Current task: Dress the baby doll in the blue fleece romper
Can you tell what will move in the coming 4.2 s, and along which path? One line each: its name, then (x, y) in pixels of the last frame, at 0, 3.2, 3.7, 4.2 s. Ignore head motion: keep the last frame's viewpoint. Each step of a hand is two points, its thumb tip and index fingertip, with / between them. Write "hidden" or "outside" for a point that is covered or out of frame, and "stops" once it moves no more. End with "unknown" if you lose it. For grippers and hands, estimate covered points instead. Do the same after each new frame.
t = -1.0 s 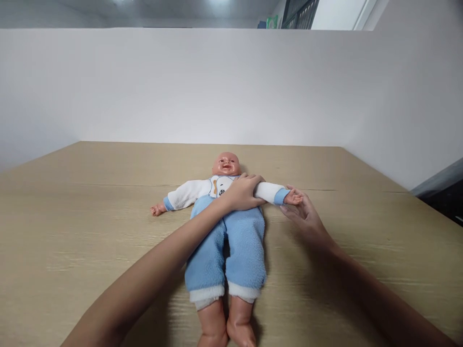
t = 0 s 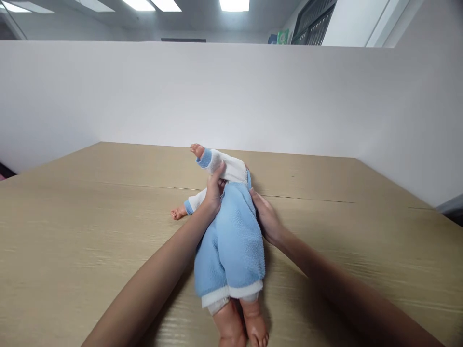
blue fleece romper: (231, 239) hidden hidden (219, 232)
right hand: (251, 190)/(242, 193) (239, 214)/(238, 209) (275, 230)/(292, 242) (273, 231)/(291, 242)

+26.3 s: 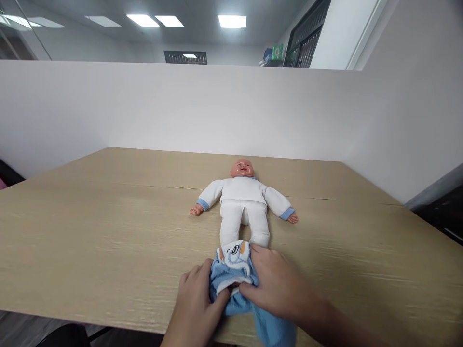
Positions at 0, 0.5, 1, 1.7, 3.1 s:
blue fleece romper: (242, 284) (245, 281) (245, 271) (243, 258) (262, 260)
left hand: (226, 286)/(226, 272) (230, 291)/(228, 269) (224, 270)/(218, 251) (219, 258)/(218, 241) (275, 238)/(272, 233)
right hand: (245, 282)/(239, 265) (248, 281)/(238, 263) (248, 276)/(241, 261) (255, 264)/(250, 240) (293, 273)/(268, 257)

